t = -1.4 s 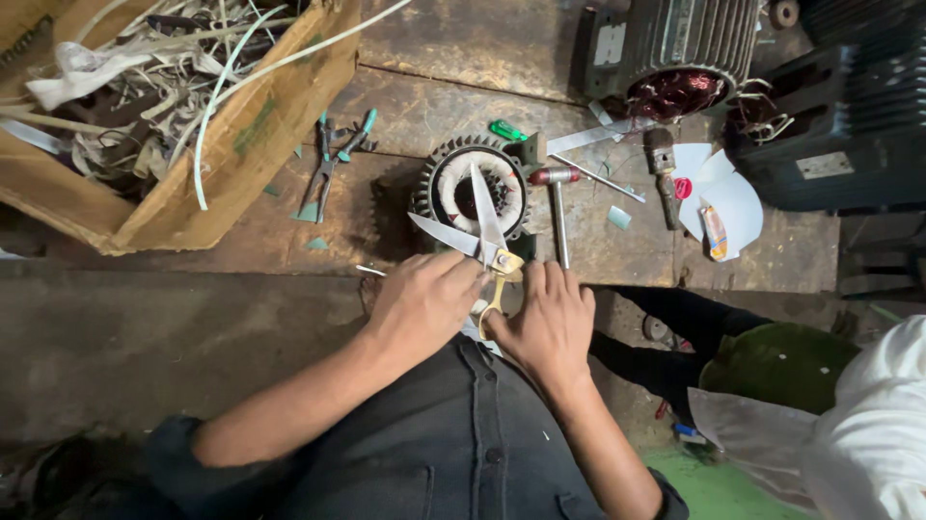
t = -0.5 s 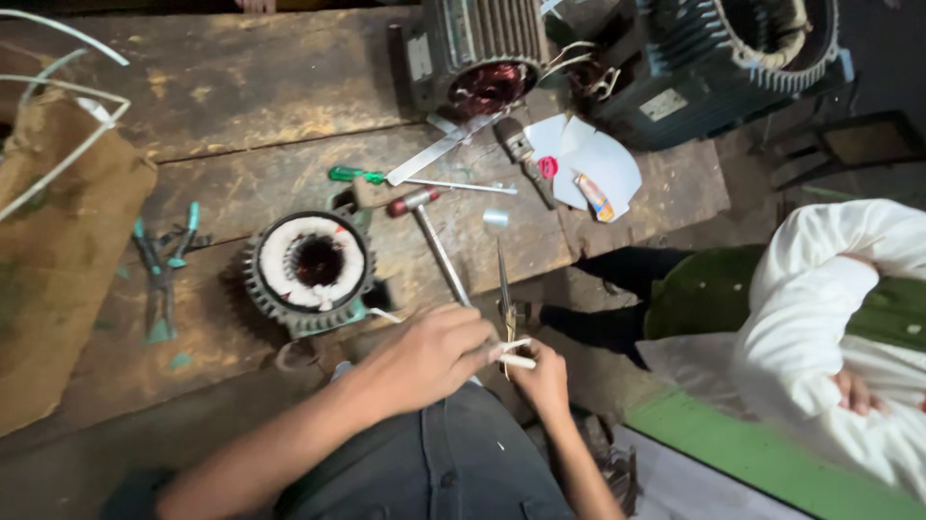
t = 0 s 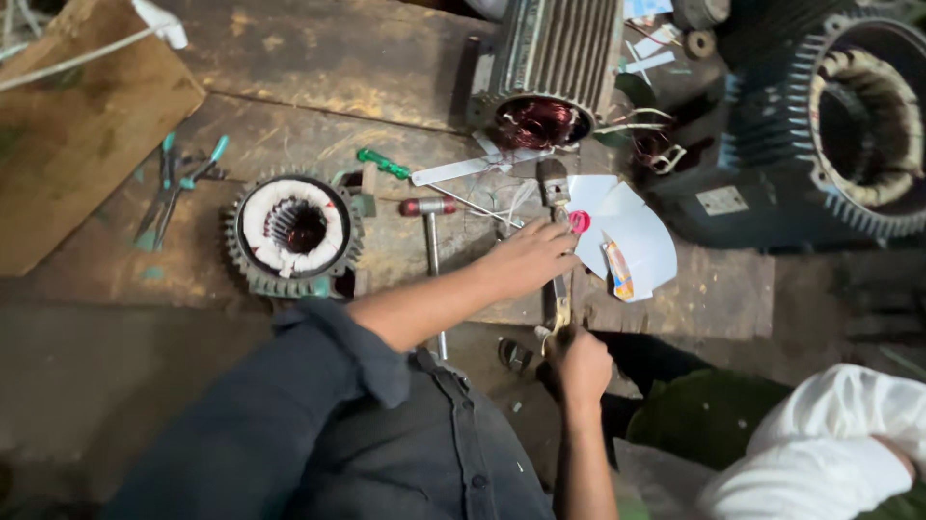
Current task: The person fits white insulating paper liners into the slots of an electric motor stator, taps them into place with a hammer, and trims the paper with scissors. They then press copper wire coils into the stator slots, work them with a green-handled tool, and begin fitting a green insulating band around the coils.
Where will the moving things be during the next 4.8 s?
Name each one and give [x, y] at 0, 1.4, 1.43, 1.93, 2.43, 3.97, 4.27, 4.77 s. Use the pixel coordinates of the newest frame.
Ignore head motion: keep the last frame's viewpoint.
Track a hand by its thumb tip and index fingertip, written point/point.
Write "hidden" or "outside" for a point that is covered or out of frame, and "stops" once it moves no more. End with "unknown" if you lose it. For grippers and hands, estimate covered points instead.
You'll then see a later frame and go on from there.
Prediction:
brass-handled scissors: [560, 306] [560, 267] stops
small green motor stator: [295, 234] [301, 232] [300, 231] [273, 132] [282, 118] [300, 145] stops
brown cloth rag: [202, 229] [202, 229] [202, 229] [202, 229] [311, 209] [317, 273] [294, 275] [302, 266]
white binding tape strip: [518, 207] [534, 219] stops
left hand: [563, 265]/[586, 254] [339, 288]/[330, 236] [338, 286]/[329, 235] [297, 52]/[290, 45] [277, 11]/outside [312, 42]/[270, 35] [284, 79]/[219, 47] [277, 67]/[210, 15]
right hand: [546, 337]/[564, 337] [367, 310]/[381, 256] [364, 307]/[380, 254] [364, 120]/[373, 102] [330, 253]/[337, 206] [284, 313]/[303, 242] [280, 274]/[306, 216] [277, 290]/[286, 233]

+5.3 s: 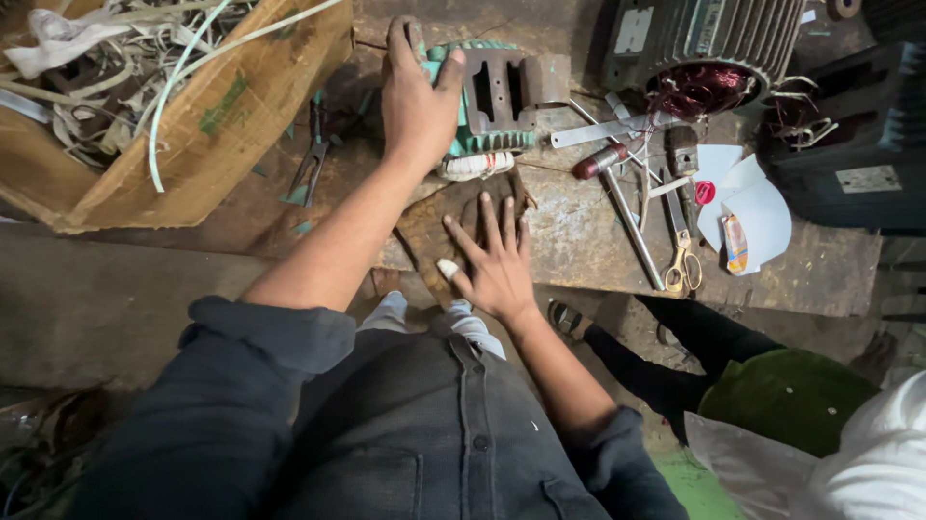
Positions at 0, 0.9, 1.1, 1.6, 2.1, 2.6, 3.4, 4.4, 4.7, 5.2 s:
small green motor stator: [483, 104] [487, 105] [487, 104] [489, 103] [489, 104] [488, 142] [477, 202] [506, 201] [508, 193] [506, 192]
brown cloth rag: [460, 231] [462, 236] [461, 234] [461, 232] [457, 233] [475, 241] [498, 269] stops
left hand: [470, 30]/outside [465, 44]/outside [462, 51]/[398, 3] [464, 49]/[397, 3] [467, 39]/outside [484, 115]/[421, 57] [424, 277]/[425, 230] [491, 211]/[492, 185] [479, 235]/[486, 204] [474, 251]/[482, 207]
right hand: [435, 257]/[439, 202] [500, 237]/[519, 216] [491, 234]/[509, 229] [494, 252]/[505, 216] [480, 254]/[480, 215] [539, 233]/[547, 202] [543, 248]/[547, 220] [556, 231]/[561, 210] [456, 263]/[503, 212] [474, 259]/[495, 225]

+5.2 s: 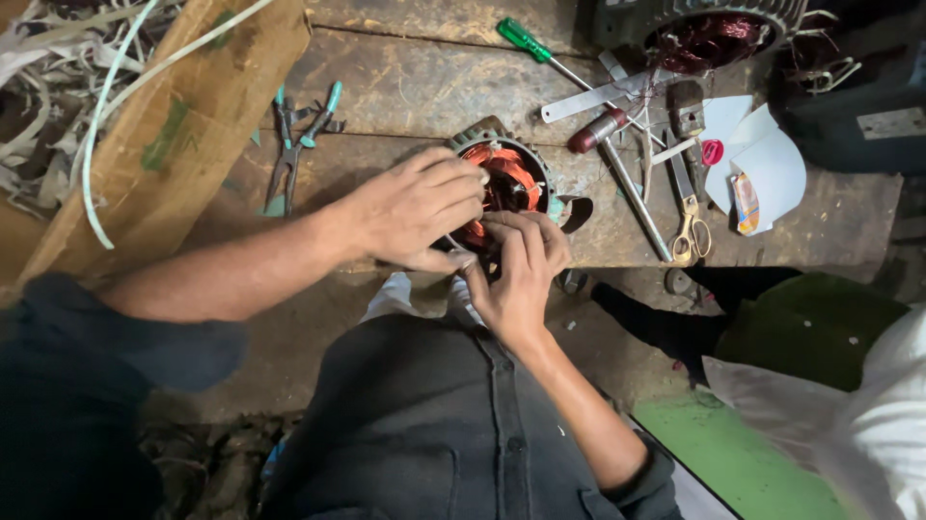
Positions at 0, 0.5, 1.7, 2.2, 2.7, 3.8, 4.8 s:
small green motor stator: [496, 188] [495, 185] [496, 196] [464, 199] [438, 202] [498, 197] [502, 196]
green-handled screwdriver: [570, 77] [570, 77] [570, 77] [597, 63] [600, 123] [744, 287] [701, 388]
left hand: [467, 256]/[471, 208] [472, 234]/[453, 218] [465, 241]/[471, 216] unknown
right hand: [469, 260]/[488, 224] [476, 251]/[476, 228] [591, 125]/[598, 76] [628, 15]/outside [614, 135]/[640, 73] [615, 262]/[603, 251] [642, 350]/[620, 317]

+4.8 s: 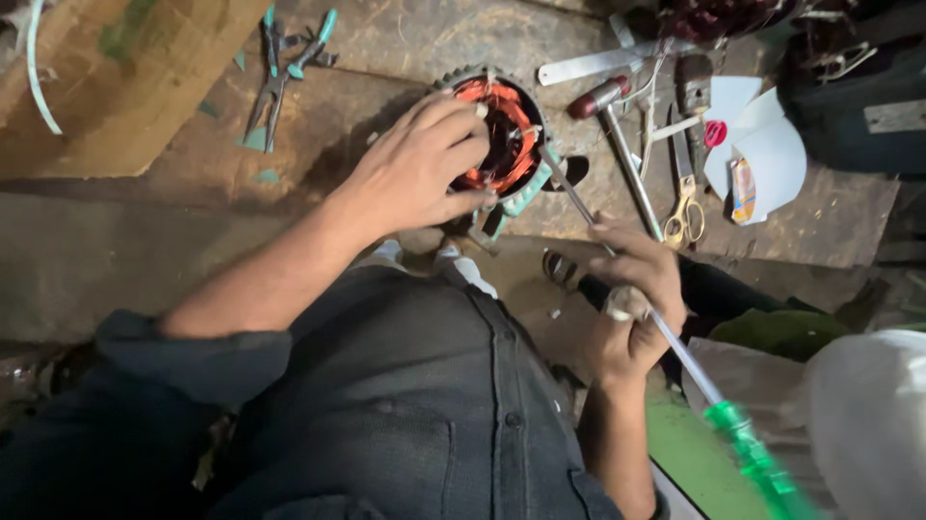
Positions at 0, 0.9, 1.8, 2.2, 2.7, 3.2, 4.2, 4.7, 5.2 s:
green-handled screwdriver: [680, 354] [596, 326] [671, 268] [684, 233] [654, 73] [669, 282] [634, 326] [581, 318] [655, 121]
left hand: [485, 205]/[481, 152] [495, 198]/[485, 74] [479, 210]/[473, 140] [470, 196]/[466, 141] [461, 185]/[463, 151] [475, 159]/[461, 140] [455, 219]/[467, 154] [456, 216]/[467, 153] [450, 199]/[466, 160]
right hand: [624, 300]/[605, 271] [573, 285]/[574, 274] [575, 226]/[557, 211] [574, 210]/[580, 208] [569, 147]/[567, 119] [577, 235]/[578, 227] [558, 262]/[561, 261] [536, 270]/[547, 268] [581, 177]/[569, 144]

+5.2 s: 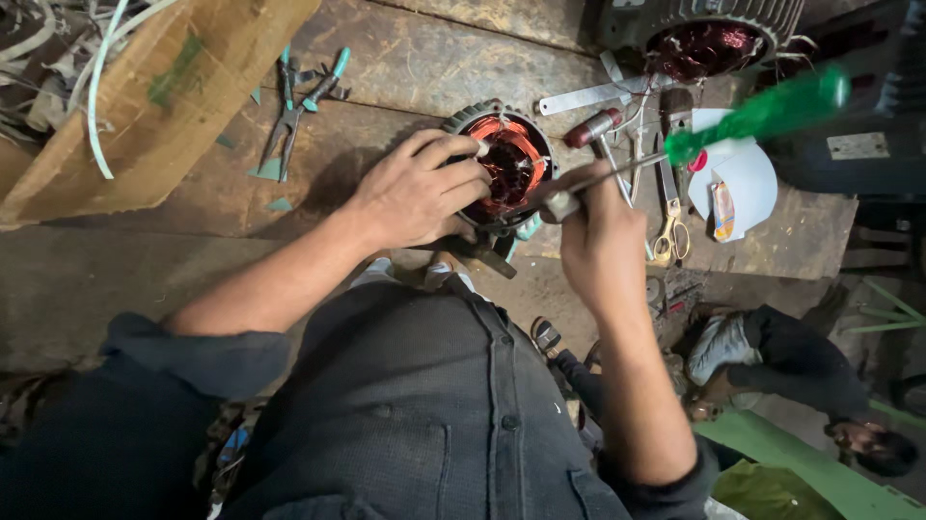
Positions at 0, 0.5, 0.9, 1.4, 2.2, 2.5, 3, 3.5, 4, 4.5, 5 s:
green-handled screwdriver: [654, 157] [593, 204] [660, 219] [841, 199] [688, 138] outside outside outside [686, 18] [679, 119] [671, 124]
left hand: [462, 226]/[479, 190] [460, 206]/[478, 185] [457, 229]/[478, 186] [482, 203]/[468, 148] [496, 151]/[471, 129] [493, 147]/[470, 131] [497, 145]/[477, 122] [498, 138]/[472, 119] [497, 132]/[475, 120] [498, 143]/[475, 126] [490, 146]/[474, 130]
right hand: [587, 206]/[576, 177] [544, 223]/[523, 198] [577, 232]/[552, 205] [676, 181]/[689, 172] [584, 116]/[577, 111] [557, 20]/[562, 22] [581, 26]/[584, 31] [611, 36]/[616, 30] [608, 65]/[596, 80] [589, 126]/[586, 141] [575, 113]/[577, 124]

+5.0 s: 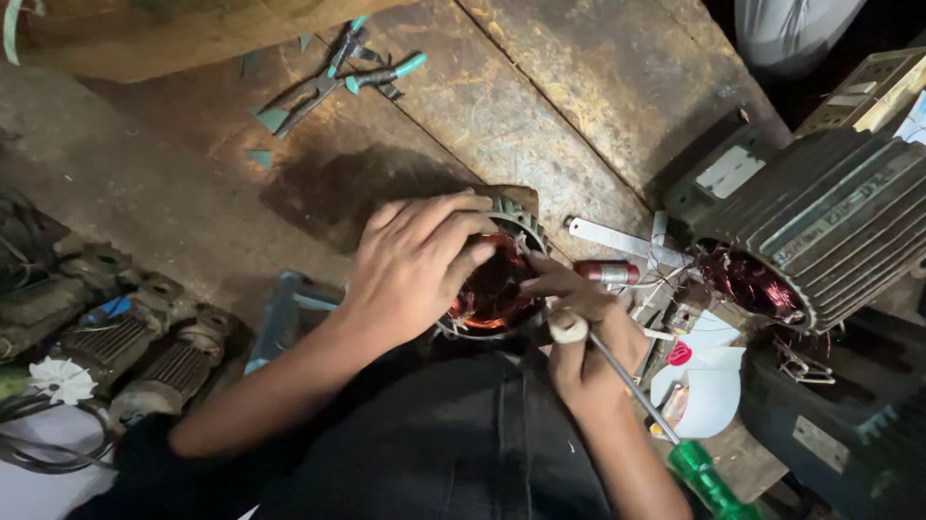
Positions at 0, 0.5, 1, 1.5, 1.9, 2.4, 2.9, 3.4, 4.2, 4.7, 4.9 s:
small green motor stator: [489, 274] [489, 281] [488, 272] [473, 280] [471, 273] [464, 267] [462, 295] [469, 284] [468, 292] [464, 267] [454, 311]
green-handled screwdriver: [651, 412] [728, 427] [755, 221] [557, 219] stops
left hand: [487, 255]/[482, 229] [467, 263]/[458, 237] [446, 212]/[446, 198] [489, 302]/[460, 243] [494, 290]/[472, 242] [430, 250]/[440, 223] [482, 285]/[527, 262] [443, 288]/[495, 277] [417, 305]/[458, 305] [447, 172]/[484, 127] [532, 311]/[573, 262]
right hand: [580, 295]/[579, 297] [588, 310]/[584, 302] [678, 265]/[684, 253] [585, 277]/[598, 247] [523, 353]/[534, 323] [460, 261]/[470, 235] [495, 322]/[529, 276] [599, 453]/[626, 460] [442, 368]/[460, 326] [472, 410]/[483, 383] [462, 357]/[505, 311]

